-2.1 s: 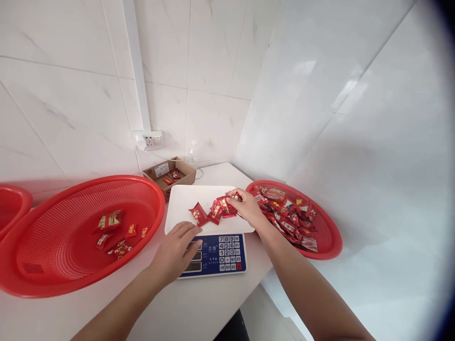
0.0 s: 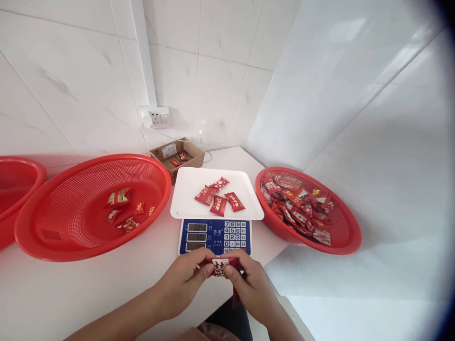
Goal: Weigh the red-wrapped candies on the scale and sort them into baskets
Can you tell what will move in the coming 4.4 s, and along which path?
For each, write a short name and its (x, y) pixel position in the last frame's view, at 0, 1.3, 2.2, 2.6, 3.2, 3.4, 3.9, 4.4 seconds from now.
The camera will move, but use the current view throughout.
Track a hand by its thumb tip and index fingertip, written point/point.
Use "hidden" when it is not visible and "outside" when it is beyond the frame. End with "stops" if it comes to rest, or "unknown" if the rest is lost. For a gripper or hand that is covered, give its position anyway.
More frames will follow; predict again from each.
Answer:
red candy with white label: (222, 267) (218, 191) (218, 191) (218, 191) (218, 191) (218, 191) (218, 191) (218, 187)
dark red patterned candy: (236, 292) (231, 270) (233, 210) (233, 194) stops
left hand: (214, 266)/(218, 271) (232, 275)/(235, 273) (201, 260)/(204, 246) (192, 263)/(197, 257) (169, 237)/(163, 220) (176, 237)/(174, 221) (217, 196)/(216, 190) (215, 190)/(215, 190)
right hand: (224, 262)/(219, 262) (239, 250)/(228, 242) (240, 212)/(235, 208) (242, 191)/(239, 187) (278, 223)/(277, 216) stops

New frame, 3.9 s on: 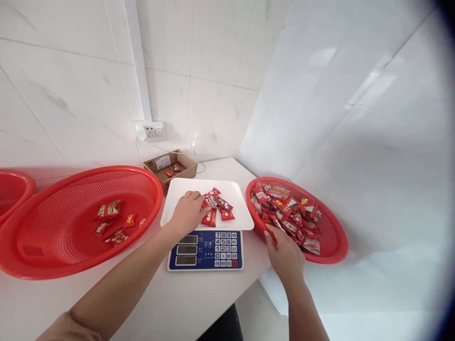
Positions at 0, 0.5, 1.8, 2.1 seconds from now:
red candy with white label: (211, 202) (208, 198) (182, 272) (181, 269)
dark red patterned candy: (225, 205) (225, 205) (225, 205) (211, 204)
left hand: (208, 207)/(207, 202) (206, 201)/(206, 201) (175, 272)/(181, 264) (174, 269)/(180, 262)
right hand: (269, 233)/(267, 225) (269, 234)/(266, 226) (229, 217)/(229, 208) (217, 209)/(214, 200)

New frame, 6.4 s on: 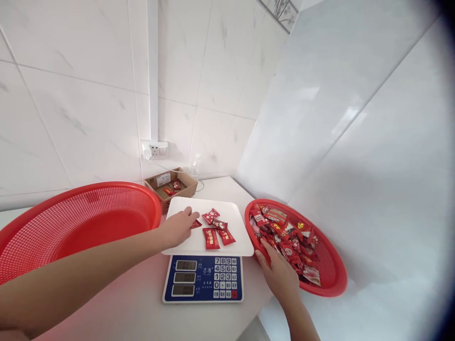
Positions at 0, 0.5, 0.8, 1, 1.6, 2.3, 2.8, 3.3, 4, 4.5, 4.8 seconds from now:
red candy with gold pattern: (195, 224) (138, 231) (129, 241) stops
red candy with white dots: (211, 215) (211, 215) (211, 215) (211, 215) (211, 215) (211, 215) (211, 215) (211, 215) (168, 214) (145, 229) (129, 239)
red candy with gold lettering: (210, 239) (209, 235) (210, 232) (194, 220) (121, 212) stops
red candy with gold lettering: (226, 236) (226, 236) (226, 236) (226, 236) (222, 233) (200, 249) (191, 234) (160, 231) (115, 228) stops
dark red patterned candy: (220, 225) (220, 225) (220, 225) (220, 225) (217, 225) (186, 246) (112, 253) (99, 263) (99, 263) hidden hidden
left hand: (189, 228)/(197, 220) (149, 254)/(154, 237) (115, 274)/(151, 248) (111, 275)/(149, 252) unknown
right hand: (260, 249)/(262, 240) (208, 238)/(210, 230) (210, 238)/(204, 233) (189, 227)/(185, 216) (221, 235)/(218, 222) (193, 250)/(183, 243) (191, 237)/(189, 233) (180, 216)/(177, 202) (177, 209)/(179, 194) (248, 229)/(249, 210) (276, 256)/(277, 237)

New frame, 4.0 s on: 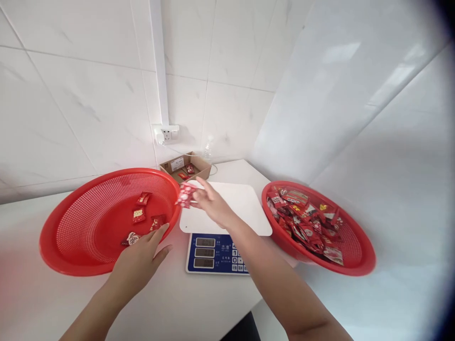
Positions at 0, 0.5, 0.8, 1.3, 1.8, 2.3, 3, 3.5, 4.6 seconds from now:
red candy with white dots: (186, 195) (164, 210) (151, 219) (130, 234) stops
large red and yellow candy packet: hidden hidden hidden (303, 212) (236, 197) (211, 205) stops
right hand: (195, 191)/(195, 176) (267, 210)/(268, 191) (296, 236)/(297, 218) (312, 215)/(311, 223) (239, 202)/(241, 202) (235, 200)/(232, 193) (296, 225)/(298, 219) (306, 237)/(302, 221) unknown

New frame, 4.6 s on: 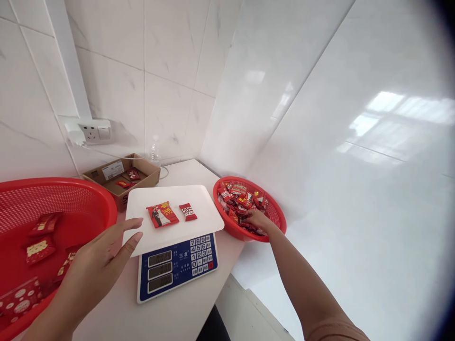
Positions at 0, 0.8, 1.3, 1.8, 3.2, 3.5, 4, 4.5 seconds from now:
small red and black candy: hidden (192, 214) (176, 192) (178, 192) (174, 202) stops
small red and white candy: hidden hidden hidden hidden (206, 215) (207, 217) (220, 217) (246, 227)
left hand: (137, 233)/(137, 223) (133, 233)/(134, 223) (131, 232)/(134, 223) (137, 233)/(140, 223) (134, 233)/(137, 222) (135, 233)/(139, 222) (130, 232)/(134, 222) (126, 230)/(130, 222)

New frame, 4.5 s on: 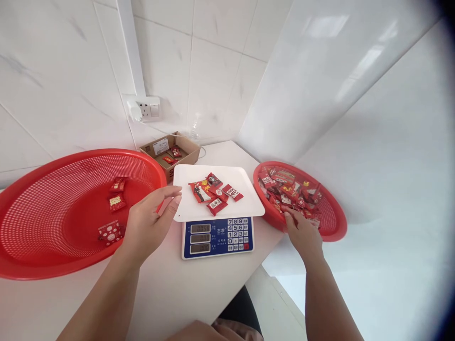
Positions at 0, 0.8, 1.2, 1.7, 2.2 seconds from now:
left hand: (178, 197)/(179, 190) (208, 218)/(207, 200) (214, 219)/(208, 200) (234, 216)/(228, 198) (238, 198)/(231, 184)

